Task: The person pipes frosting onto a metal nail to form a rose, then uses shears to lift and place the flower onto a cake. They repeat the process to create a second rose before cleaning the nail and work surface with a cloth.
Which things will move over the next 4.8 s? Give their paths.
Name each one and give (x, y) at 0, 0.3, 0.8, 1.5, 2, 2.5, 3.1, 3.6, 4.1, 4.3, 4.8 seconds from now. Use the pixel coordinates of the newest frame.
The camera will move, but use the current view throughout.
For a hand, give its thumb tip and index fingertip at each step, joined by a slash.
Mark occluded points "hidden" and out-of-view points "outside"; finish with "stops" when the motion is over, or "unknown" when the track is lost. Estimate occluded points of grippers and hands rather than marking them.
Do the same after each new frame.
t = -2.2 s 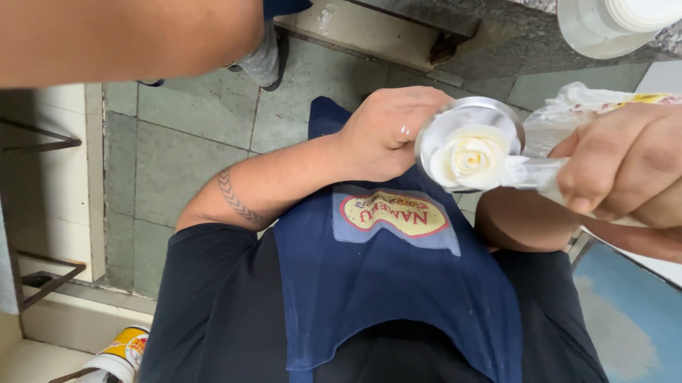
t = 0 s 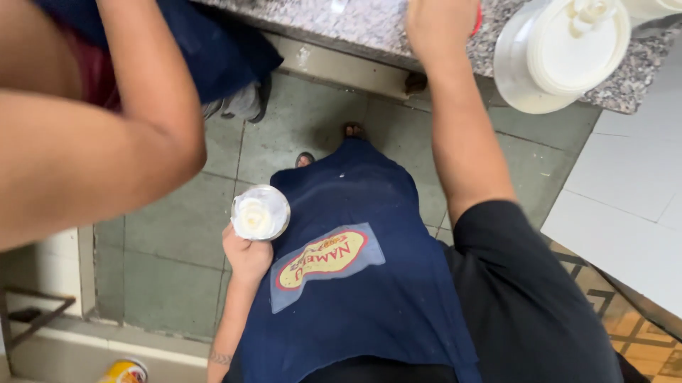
metal flower nail: (262, 211) (270, 188) (307, 159) (318, 137) (299, 141) (304, 123) (305, 87) (329, 96) (339, 139) (344, 136) (235, 193)
white frosting rose: (254, 218) (258, 193) (295, 156) (305, 130) (287, 134) (301, 123) (320, 90) (357, 106) (369, 110) (354, 107) (399, 114)
red-handled scissors: hidden (425, 17) (414, 45) (411, 149) (372, 153) (395, 158) (451, 167) (438, 165) (418, 160) (402, 158) (419, 177)
left hand: (262, 223)/(268, 210) (266, 203)/(277, 190) (309, 171)/(323, 163) (326, 148)/(337, 138) (303, 155)/(316, 143) (294, 138)/(309, 121) (292, 103)/(295, 88) (298, 107)/(313, 88) (329, 112)/(339, 98) (321, 128)/(334, 117) (238, 200)/(237, 200)

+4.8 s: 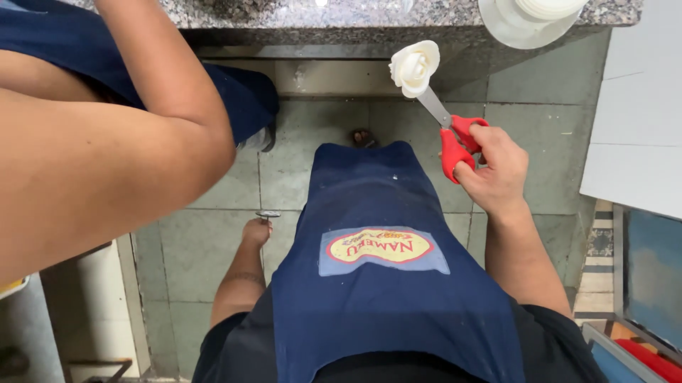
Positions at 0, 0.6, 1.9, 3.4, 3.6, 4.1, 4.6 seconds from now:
metal flower nail: (267, 215) (281, 202) (333, 325) outside outside outside outside
white frosting rose: (413, 67) (407, 122) (373, 270) outside outside outside outside
red-handled scissors: (448, 122) (440, 163) (418, 244) (27, 352) outside outside outside
left hand: (272, 221)/(271, 222) (280, 212)/(277, 213) (332, 331)/(331, 333) outside outside outside outside
right hand: (456, 151)/(469, 128) (445, 195)/(455, 178) (443, 272)/(429, 267) (31, 370)/(4, 370) outside outside outside

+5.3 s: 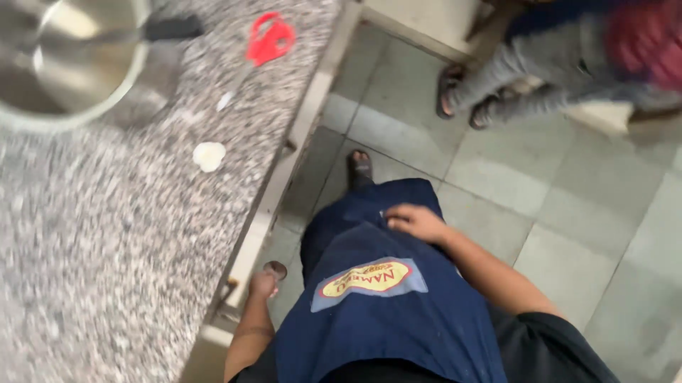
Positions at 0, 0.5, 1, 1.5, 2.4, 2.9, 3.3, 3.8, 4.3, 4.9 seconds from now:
metal flower nail: (275, 270) (331, 207) (440, 172) (481, 121) (539, 171) (576, 190) (609, 207) (640, 210) outside (649, 282)
left hand: (276, 273)/(278, 284) (335, 212)/(327, 212) (445, 177)/(434, 180) (484, 125)/(473, 123) (544, 174)/(538, 176) (576, 167)/(566, 171) (608, 205)/(611, 211) (642, 211)/(642, 214) outside (644, 290)/(656, 288)
right hand: (393, 223)/(388, 215) (473, 250)/(459, 248) (571, 266)/(562, 266) (660, 204)/(646, 203) outside outside outside outside outside (647, 214)/(636, 214)

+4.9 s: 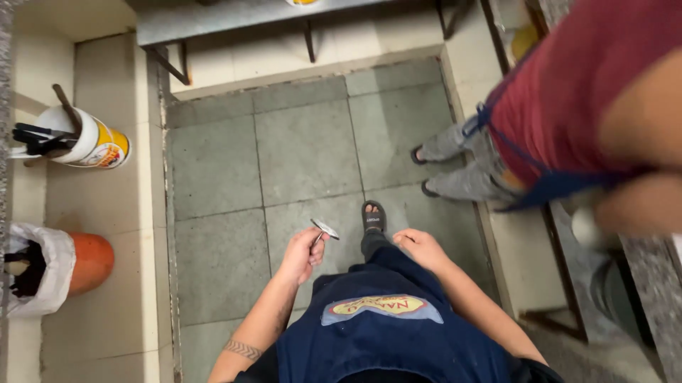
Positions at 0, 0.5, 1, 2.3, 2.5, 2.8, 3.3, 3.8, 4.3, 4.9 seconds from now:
metal flower nail: (325, 229) (299, 104) (320, 6) outside outside outside outside outside outside outside
left hand: (316, 229)/(324, 238) (305, 121)/(302, 124) (319, 28)/(323, 26) outside outside outside outside outside outside outside
right hand: (399, 238)/(395, 238) (381, 119)/(375, 121) (394, 55)/(390, 57) outside outside outside outside outside outside outside

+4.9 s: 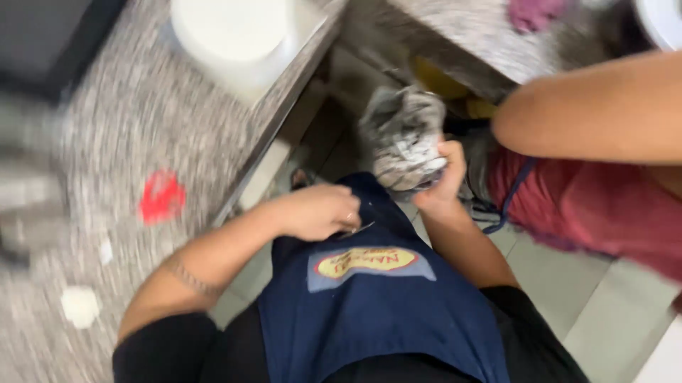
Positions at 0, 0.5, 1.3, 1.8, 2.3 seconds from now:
metal flower nail: (354, 228) (309, 282) (51, 380) outside outside
grey cloth: (405, 138) (386, 176) (210, 224) (197, 155) hidden
left hand: (346, 226)/(351, 226) (301, 291)/(306, 289) outside outside (68, 352)/(44, 351)
right hand: (443, 142)/(414, 118) (414, 170)/(373, 162) (225, 217)/(206, 206) (189, 128)/(172, 128) unknown

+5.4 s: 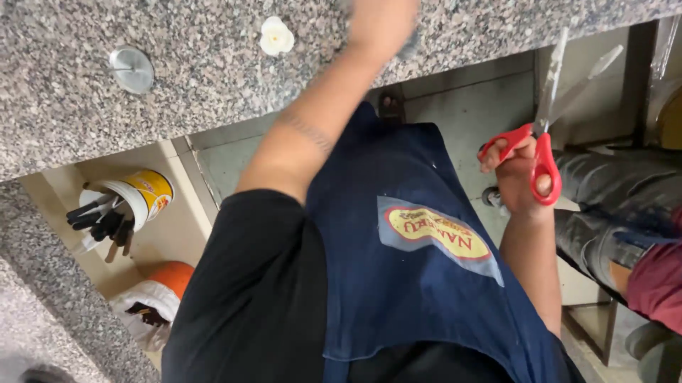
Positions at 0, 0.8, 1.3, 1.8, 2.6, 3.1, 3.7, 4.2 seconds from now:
red-handled scissors: (541, 128) (465, 143) (467, 139) (517, 110) (515, 127) (513, 119) (475, 112) (486, 110)
grey cloth: (407, 45) (480, 90) (499, 75) (481, 39) (533, 61) (434, 0) (397, 3) (463, 25)
left hand: (412, 12)/(412, 9) (494, 61)/(507, 51) (500, 71)/(502, 35) (490, 9)/(490, 6) (488, 63)/(561, 41) (424, 42)/(468, 7) (478, 12)/(485, 4) (429, 29)/outside
right hand: (546, 182)/(505, 152) (500, 176)/(435, 153) (459, 135)/(486, 121) (492, 152)/(535, 139) (492, 175)/(488, 137) (499, 168)/(485, 131) (479, 172)/(449, 131) (475, 157)/(474, 122)

